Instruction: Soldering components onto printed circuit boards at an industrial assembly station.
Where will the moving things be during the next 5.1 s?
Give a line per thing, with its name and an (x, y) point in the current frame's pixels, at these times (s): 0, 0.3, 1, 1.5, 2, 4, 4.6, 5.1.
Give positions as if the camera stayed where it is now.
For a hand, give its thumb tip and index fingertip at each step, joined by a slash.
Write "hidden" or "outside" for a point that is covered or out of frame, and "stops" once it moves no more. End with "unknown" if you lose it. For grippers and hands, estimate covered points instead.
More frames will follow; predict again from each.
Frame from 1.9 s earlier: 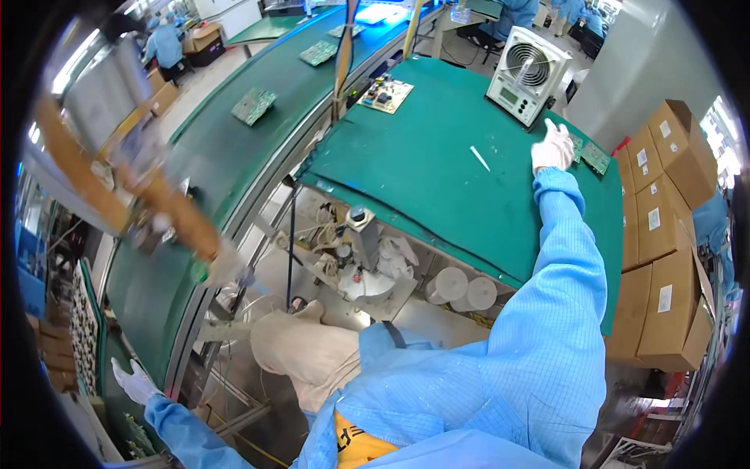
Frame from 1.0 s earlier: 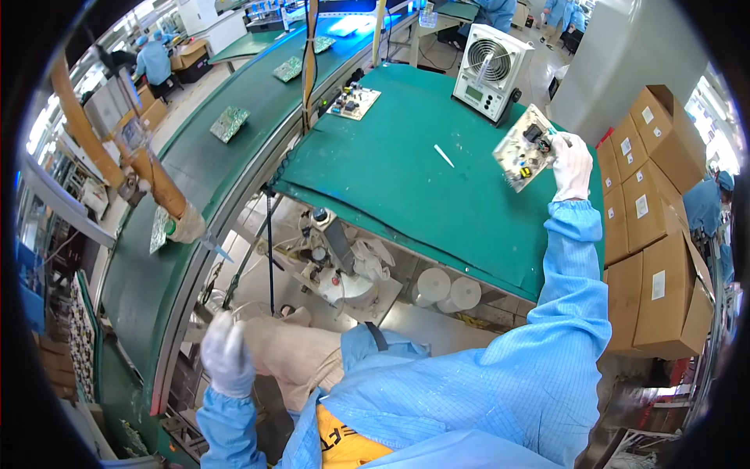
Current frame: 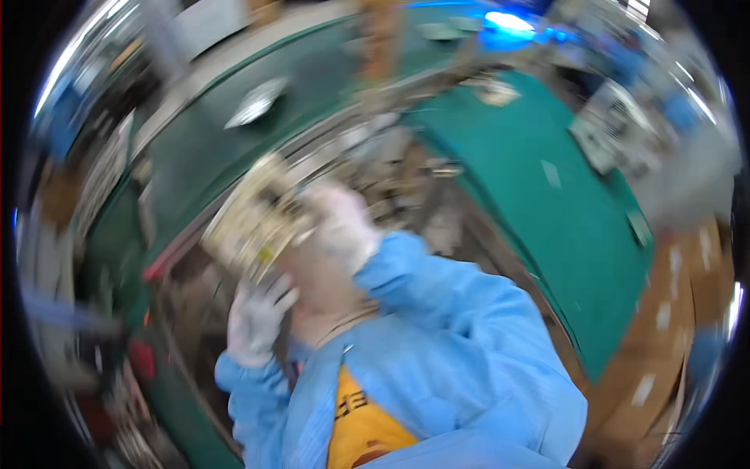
cream and green circuit board: (258, 218) (234, 243) (230, 245) (254, 285) (249, 266) (174, 379) (219, 331) (257, 295)
hanging glue dispenser with blue nozzle: (380, 47) (380, 47) (380, 47) (380, 47) (380, 47) (380, 47) (380, 47) (311, 65)
left hand: (244, 294)/(260, 263) (249, 334)/(247, 292) (225, 289)/(223, 261) (242, 305)/(244, 283) (267, 302)/(274, 276) (169, 393)/(166, 381) (221, 344)/(215, 315) (263, 306)/(265, 270)
right hand: (312, 210)/(304, 202) (292, 227)/(281, 220) (263, 231)/(258, 231) (279, 263)/(267, 261) (281, 279)/(281, 274) (323, 296)/(326, 292) (463, 37)/(442, 17) (301, 76)/(280, 76)

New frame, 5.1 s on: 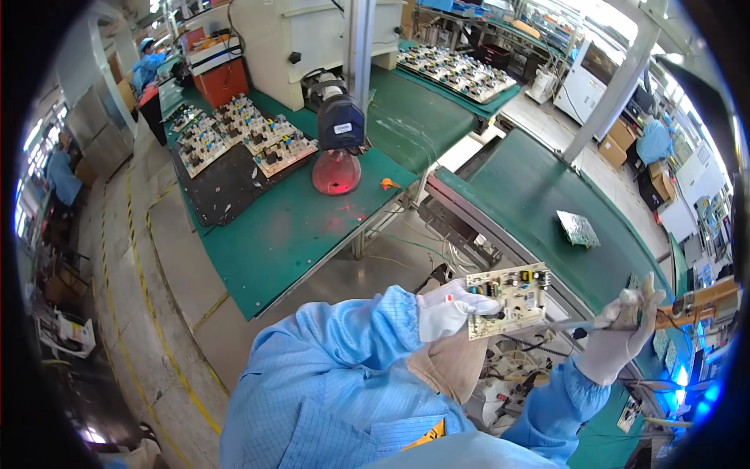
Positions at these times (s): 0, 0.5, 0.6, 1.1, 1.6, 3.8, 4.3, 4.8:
cream and green circuit board: (507, 300) (522, 302) (522, 305) (520, 309) (510, 308) (501, 282) (401, 90) (551, 174)
hanging glue dispenser with blue nozzle: (666, 317) (658, 282) (656, 283) (652, 283) (651, 277) (651, 281) (665, 335) (662, 305)
left hand: (499, 307)/(513, 292) (512, 308)/(519, 304) (517, 315)/(523, 309) (519, 313)/(524, 308) (501, 320)/(523, 306) (459, 282)/(480, 275) (394, 105)/(382, 93) (471, 143)/(471, 131)
right hand: (654, 300)/(646, 274) (648, 265)/(627, 237) (646, 260)/(622, 240) (653, 272)/(625, 248) (641, 265)/(627, 238) (634, 275)/(640, 256) (676, 350)/(675, 323) (647, 318)/(651, 312)

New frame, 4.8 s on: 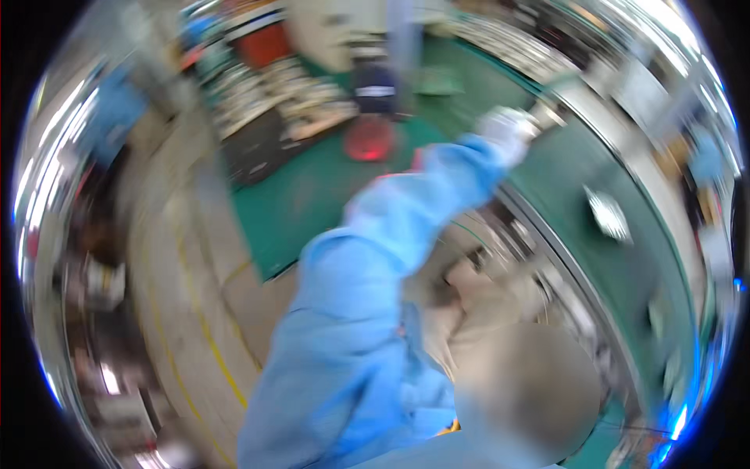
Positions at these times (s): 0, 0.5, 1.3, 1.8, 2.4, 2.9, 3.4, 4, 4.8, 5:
cream and green circuit board: outside outside hidden hidden (555, 446) (447, 367) (460, 272) (401, 178) (391, 167) (389, 155)
left hand: (532, 140)/(534, 127) (523, 107)/(526, 89) (474, 120)/(489, 108) (545, 254)/(565, 262) (494, 372)/(516, 377) (440, 372)/(472, 363) (419, 259)/(440, 246) (345, 178)/(354, 169) (339, 169)/(350, 163) (335, 156)/(347, 150)
right hand: (666, 390)/(673, 385) outside outside unknown

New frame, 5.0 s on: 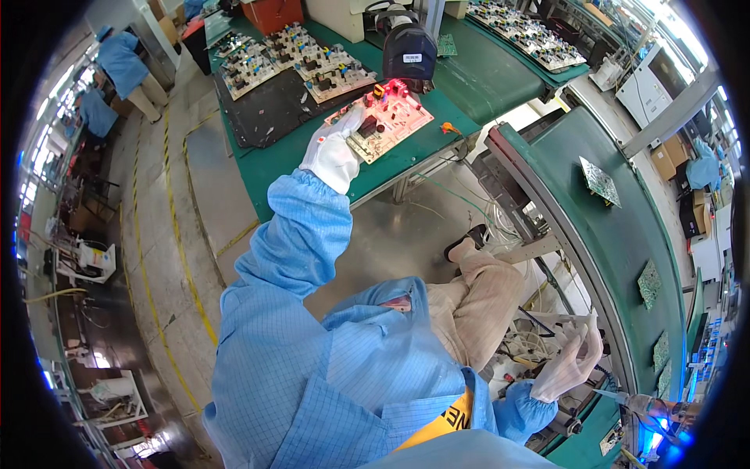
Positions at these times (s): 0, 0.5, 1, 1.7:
cream and green circuit board: (380, 121) (401, 155) (501, 255) (555, 291)
hanging glue dispenser with blue nozzle: (670, 412) (670, 412) (684, 373) (685, 322)
left hand: (358, 114)/(366, 110) (387, 137)/(406, 131) (489, 239)/(504, 234) (546, 291)/(558, 281)
right hand: (582, 335)/(595, 324) (643, 423)/(655, 424) (674, 354)/(681, 332) (678, 315)/(675, 285)

